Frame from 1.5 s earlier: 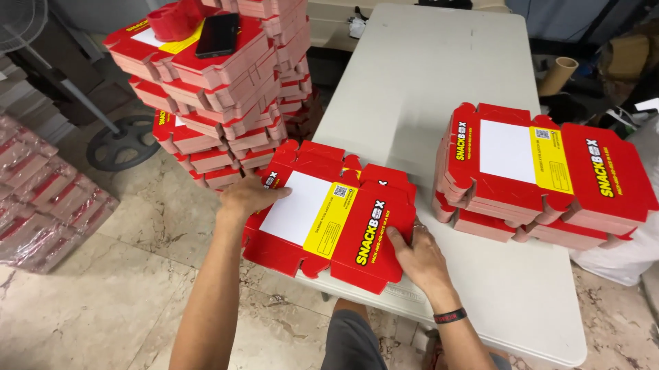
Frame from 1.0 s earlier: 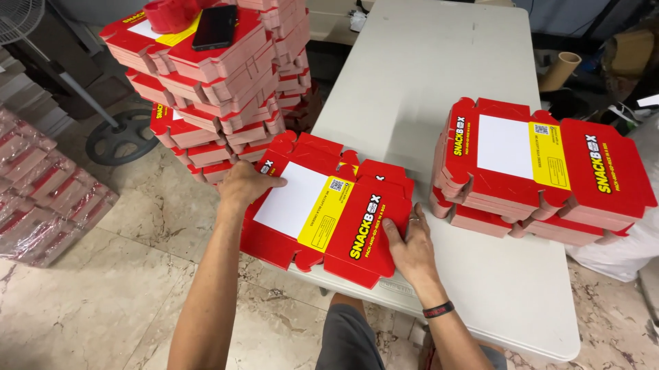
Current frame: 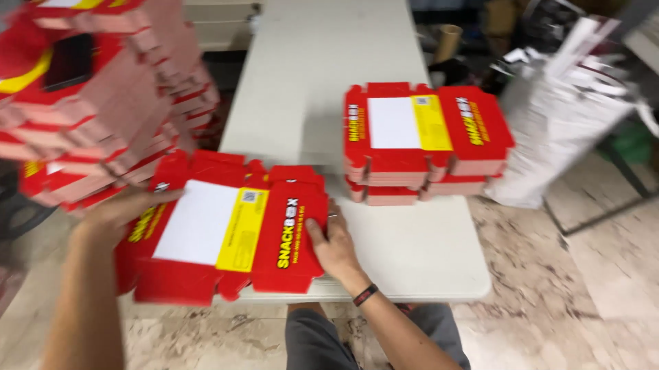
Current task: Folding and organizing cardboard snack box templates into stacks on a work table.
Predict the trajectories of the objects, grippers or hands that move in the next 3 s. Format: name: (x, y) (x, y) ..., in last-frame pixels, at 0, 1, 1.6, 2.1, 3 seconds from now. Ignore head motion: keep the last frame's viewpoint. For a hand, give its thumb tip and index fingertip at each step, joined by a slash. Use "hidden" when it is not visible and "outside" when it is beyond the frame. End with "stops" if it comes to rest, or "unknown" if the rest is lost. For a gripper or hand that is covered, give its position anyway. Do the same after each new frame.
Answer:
thick stack of red snack box templates: (235, 228) (473, 233) (455, 207) (479, 206) (444, 225)
left hand: (187, 193)/(190, 201) (497, 214)/(507, 190) (386, 223)/(362, 167) (407, 217)/(403, 199) (382, 229)/(353, 189)
right hand: (310, 219)/(323, 201) (646, 273)/outside (499, 192)/(531, 165) (582, 230)/(582, 207) (536, 233)/(544, 207)

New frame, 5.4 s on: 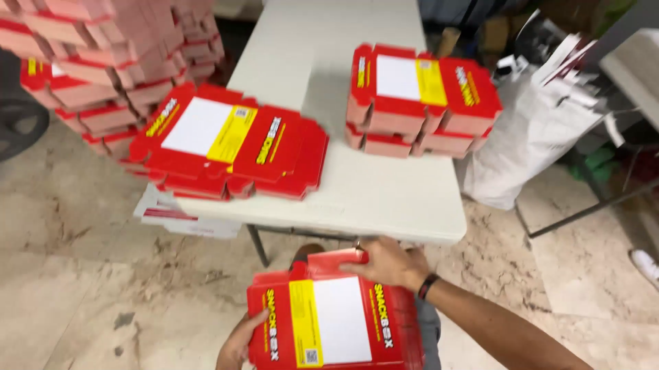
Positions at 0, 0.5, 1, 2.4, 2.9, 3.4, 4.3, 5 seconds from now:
thick stack of red snack box templates: (324, 319) (322, 333) (324, 334) (326, 335) (326, 328) (328, 326) (332, 330) (340, 336)
left hand: (274, 318)/(281, 316) outside unknown
right hand: (339, 269)/(364, 262) (352, 298)/(369, 278) (347, 298)/(364, 279) (322, 313)/(332, 290) (318, 303)/(320, 281) (327, 294)/(339, 276) (340, 314)/(340, 282) (380, 342)/(366, 328)

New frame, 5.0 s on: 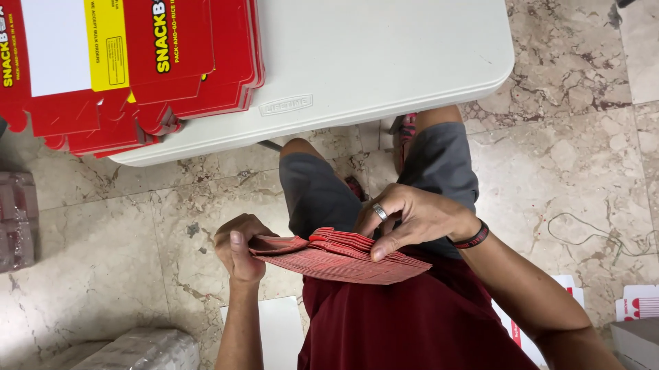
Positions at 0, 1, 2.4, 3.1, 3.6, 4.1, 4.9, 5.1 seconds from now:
thick stack of red snack box templates: (324, 257) (326, 275) (324, 268) (321, 265) (318, 263) (321, 261) (317, 253) (318, 253)
left hand: (233, 231)/(274, 245) (229, 257)/(272, 263) (231, 257)/(267, 261) (233, 252)/(266, 259) (235, 248)/(265, 258) (235, 247)/(266, 256) (235, 242)/(262, 254) (235, 242)/(262, 255)
right hand: (368, 261)/(351, 246) (371, 274)/(351, 263) (365, 275)/(337, 241) (364, 280)/(337, 247) (359, 239)/(333, 245) (361, 278)/(337, 244) (352, 275)/(327, 231) (354, 273)/(326, 231)

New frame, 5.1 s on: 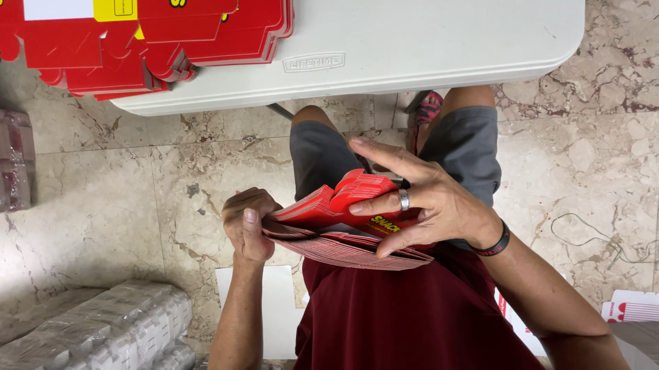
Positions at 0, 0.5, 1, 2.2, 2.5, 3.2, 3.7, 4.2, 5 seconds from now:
thick stack of red snack box templates: (338, 230) (338, 228) (337, 227) (336, 224) (336, 224) (331, 223) (330, 224) (330, 223) (320, 227)
left hand: (250, 209)/(274, 225) (253, 208)/(275, 226) (252, 207)/(274, 225) (256, 203)/(274, 222) (257, 203)/(277, 222) (258, 202)/(279, 218) (259, 202)/(282, 216) (263, 202)/(279, 218) (266, 200)/(285, 213)
right hand: (375, 255)/(352, 208) (373, 212)/(352, 209) (373, 251)/(353, 207) (368, 248)/(351, 208) (366, 231)/(353, 210) (361, 247)/(347, 204) (362, 225)/(345, 206) (356, 250)/(344, 206) (352, 254)/(341, 210)

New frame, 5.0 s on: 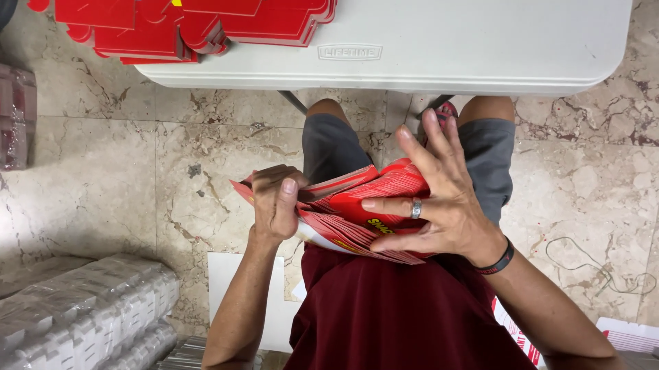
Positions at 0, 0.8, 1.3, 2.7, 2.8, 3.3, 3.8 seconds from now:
thick stack of red snack box templates: (340, 216) (340, 217) (339, 217) (338, 232) (345, 219) (334, 186) (338, 191)
thin bunch of red snack box templates: hidden hidden hidden hidden (323, 237) (297, 235) (96, 54)
left hand: (290, 182)/(303, 198) (294, 178)/(310, 191) (295, 179)/(306, 198) (348, 219)/(351, 173) (341, 233)/(352, 189) (284, 229)/(288, 217) outside
right hand: (368, 247)/(364, 200) (373, 214)/(359, 205) (362, 241)/(358, 207) (352, 208)/(373, 170) (369, 199)/(380, 165) (370, 180)/(399, 136) (377, 170)/(405, 128)

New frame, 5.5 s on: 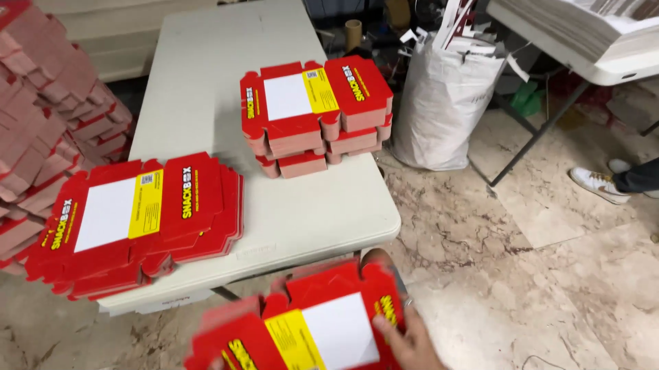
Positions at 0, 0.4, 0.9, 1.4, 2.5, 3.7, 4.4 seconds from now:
thick stack of red snack box templates: (307, 329) (324, 196) (319, 176) (316, 173) (315, 173) (316, 74) (317, 89)
left hand: (212, 330)/(189, 297) (244, 210)/(229, 184) (250, 194)/(226, 157) (248, 197)/(211, 174) (258, 205)/(229, 185) (255, 77)/(243, 80) (268, 91)/(241, 97)
right hand: (376, 317)/(381, 300) (412, 181)/(417, 156) (402, 181)/(412, 155) (407, 179)/(428, 151) (406, 175)/(417, 148) (373, 58)/(372, 60) (376, 80)/(377, 85)

